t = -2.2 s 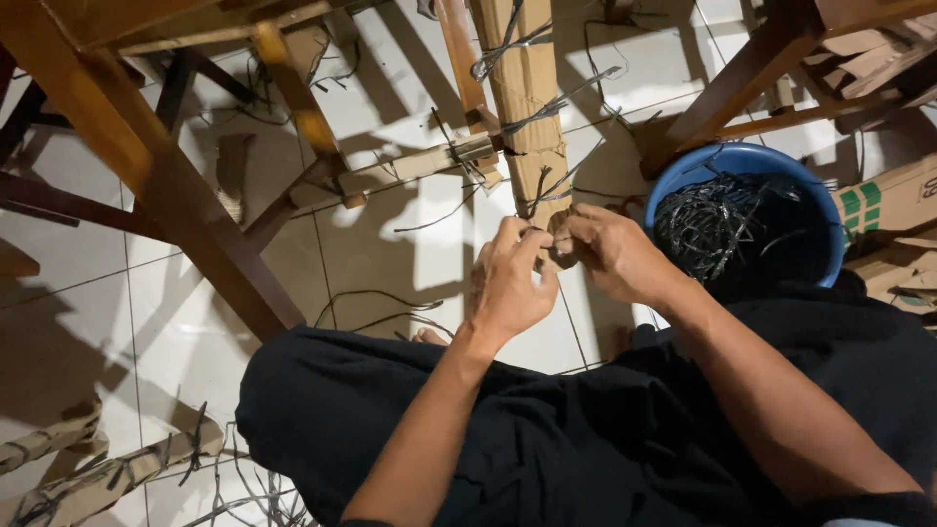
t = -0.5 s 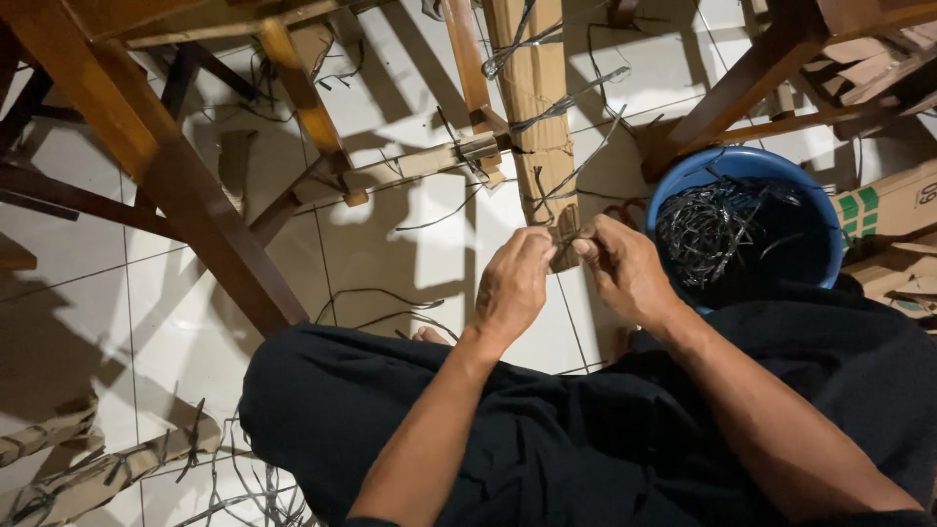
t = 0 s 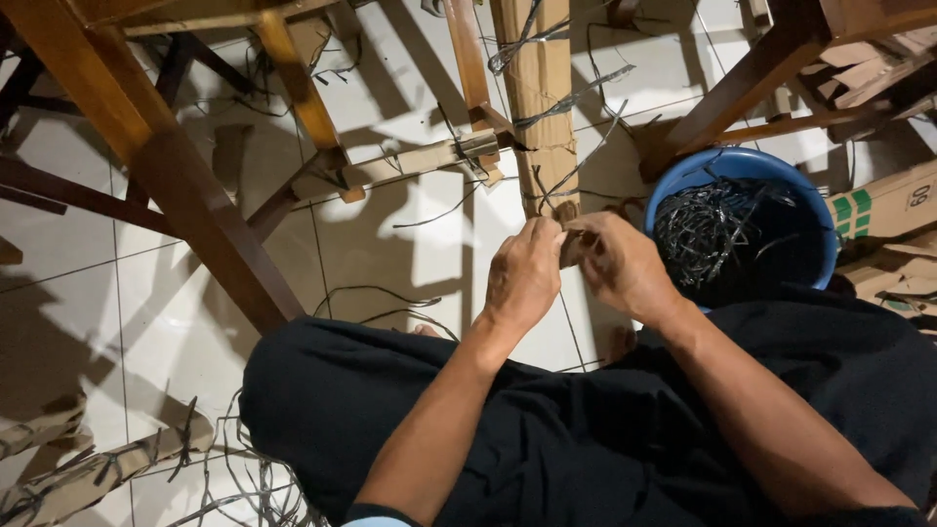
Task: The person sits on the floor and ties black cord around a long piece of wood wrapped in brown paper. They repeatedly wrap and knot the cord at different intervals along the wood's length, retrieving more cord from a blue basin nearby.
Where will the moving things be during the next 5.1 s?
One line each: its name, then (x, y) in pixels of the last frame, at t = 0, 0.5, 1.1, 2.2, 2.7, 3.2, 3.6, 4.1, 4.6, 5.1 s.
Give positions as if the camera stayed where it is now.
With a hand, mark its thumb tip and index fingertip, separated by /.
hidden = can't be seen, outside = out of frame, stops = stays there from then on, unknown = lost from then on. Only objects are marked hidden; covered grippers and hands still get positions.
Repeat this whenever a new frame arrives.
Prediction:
piece of black cord: (564, 230) (568, 234) (567, 236) (553, 232) (553, 237) (556, 243) (563, 241) (549, 240) (549, 246) (551, 235)
left hand: (559, 235)/(557, 243) (552, 231)/(551, 237) (558, 231)/(559, 233) (539, 225)/(536, 231) (539, 237)/(535, 244) (557, 261)/(550, 258) (542, 249)/(542, 257) (535, 246)/(535, 255) (529, 242)/(524, 249) (394, 192)/(387, 193)
right hand: (573, 246)/(575, 229) (561, 245)/(558, 236) (568, 247)/(559, 247) (571, 238)/(567, 238) (571, 244)/(574, 241) (563, 235)/(562, 234) (575, 231)/(581, 233) (568, 242)/(580, 247) (583, 231)/(585, 240) (645, 202)/(639, 199)

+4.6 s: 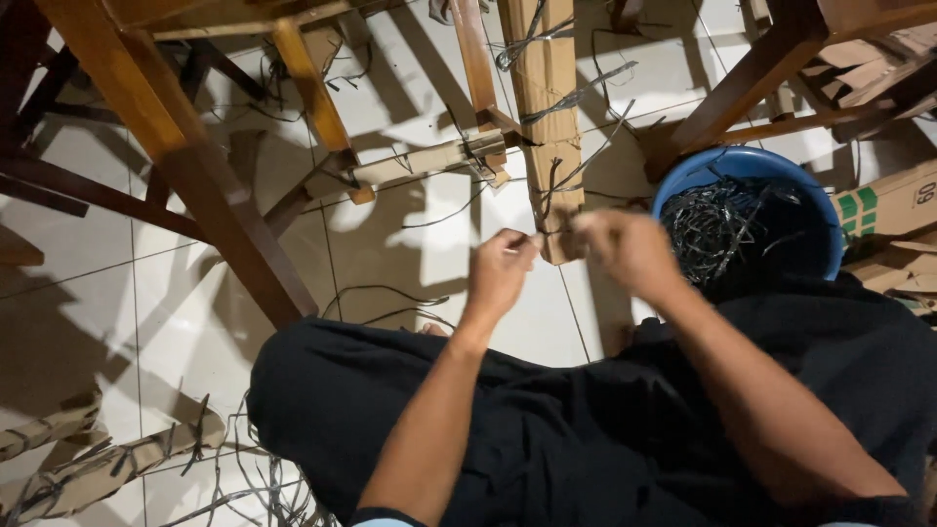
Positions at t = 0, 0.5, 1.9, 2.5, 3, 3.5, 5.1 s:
wooden chair with cardboard-wrapped leg: (313, 98) (313, 98) (354, 68) (391, 57) (409, 83) (375, 117) hidden
piece of black cord: (555, 233) (645, 204) stops
left hand: (535, 236)/(530, 244) (405, 187)/(398, 189) (230, 189)/(248, 210) (294, 198)/(298, 256) (237, 196)/(269, 190) (253, 200)/(270, 205) unknown
right hand: (588, 225)/(590, 234) (648, 195)/(643, 193) (560, 105)/(566, 142) (636, 59)/(630, 109) (662, 77)/(653, 124) (703, 143)/(690, 147) outside

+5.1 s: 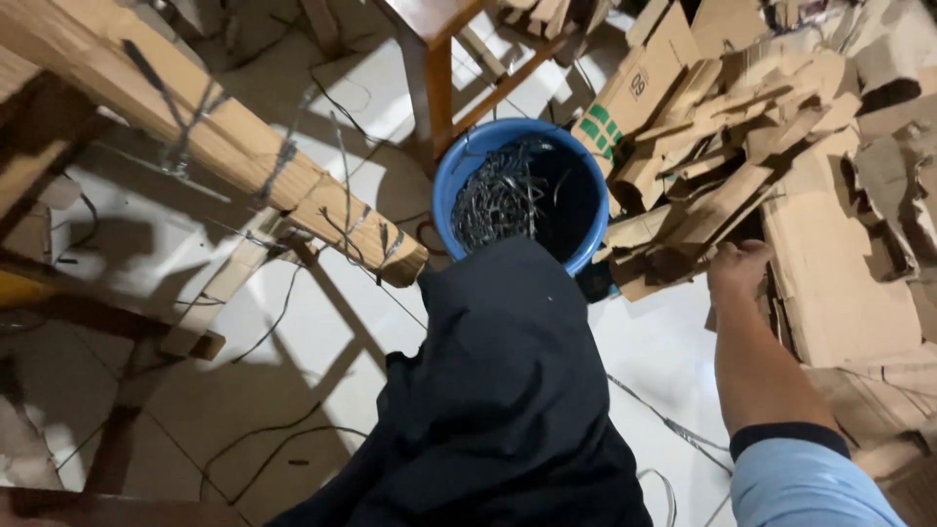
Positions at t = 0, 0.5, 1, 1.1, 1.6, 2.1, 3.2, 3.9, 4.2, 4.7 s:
wooden chair with cardboard-wrapped leg: hidden (101, 309) outside outside outside stops
brown cardboard strip: (761, 179) (762, 170) (441, 167) (262, 165) outside (24, 458) outside outside outside outside
right hand: (735, 243)/(744, 240) (725, 232)/(734, 216) unknown

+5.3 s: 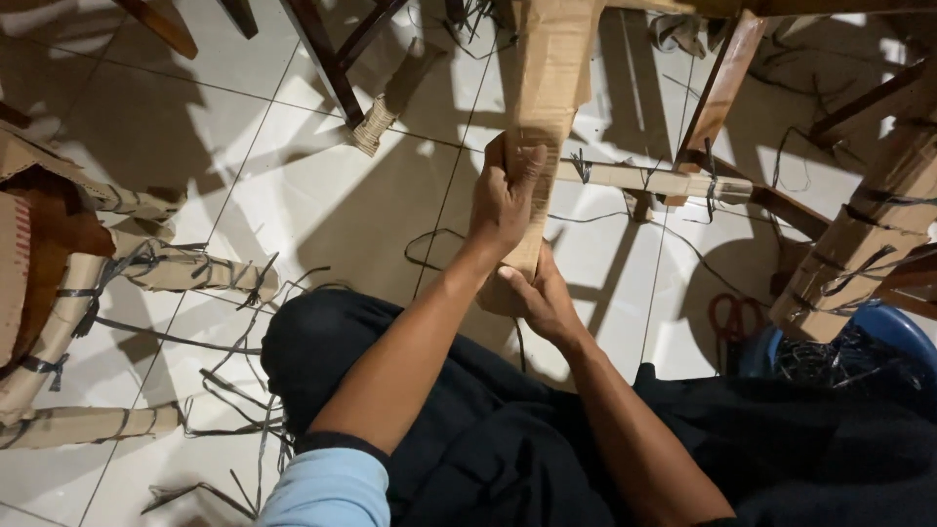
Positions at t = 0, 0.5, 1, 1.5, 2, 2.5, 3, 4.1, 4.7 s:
brown cardboard strip: (542, 139) (535, 154) (532, 155) (532, 153) (536, 148) (517, 127) (518, 136) (521, 149) (527, 149)
blue basin of black cords: (849, 363) (849, 363) (849, 363) (849, 363) (849, 363) (849, 363) (856, 383) (619, 261) (627, 261)
left hand: (540, 148)/(523, 142) (550, 182)/(529, 176) (540, 157)/(522, 160) (540, 162)/(524, 167) (570, 222)/(503, 193) (535, 264)/(488, 237) (538, 262)/(483, 233) (544, 251)/(492, 225) (554, 237)/(496, 225)
right hand: (496, 268)/(513, 227) (509, 296)/(510, 281) (503, 288)/(515, 267) (488, 281)/(496, 276) (495, 286)/(527, 258) (583, 291)/(567, 275) (793, 394)/(770, 386) (580, 332)/(571, 344) (529, 282)/(524, 251)

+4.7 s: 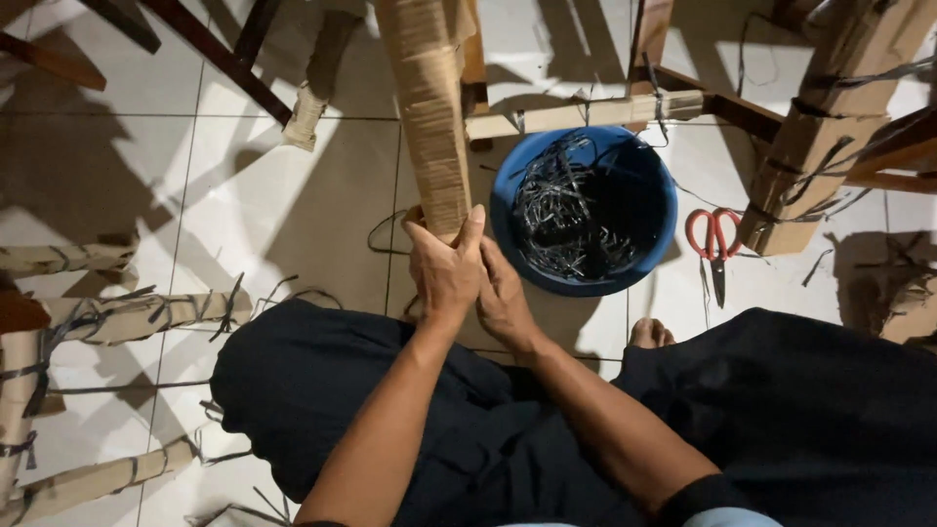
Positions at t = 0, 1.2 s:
brown cardboard strip: (435, 120) (425, 90)
left hand: (482, 211)/(425, 209) (470, 151)/(420, 125)
right hand: (472, 262)/(464, 228) (593, 215)/(590, 204)

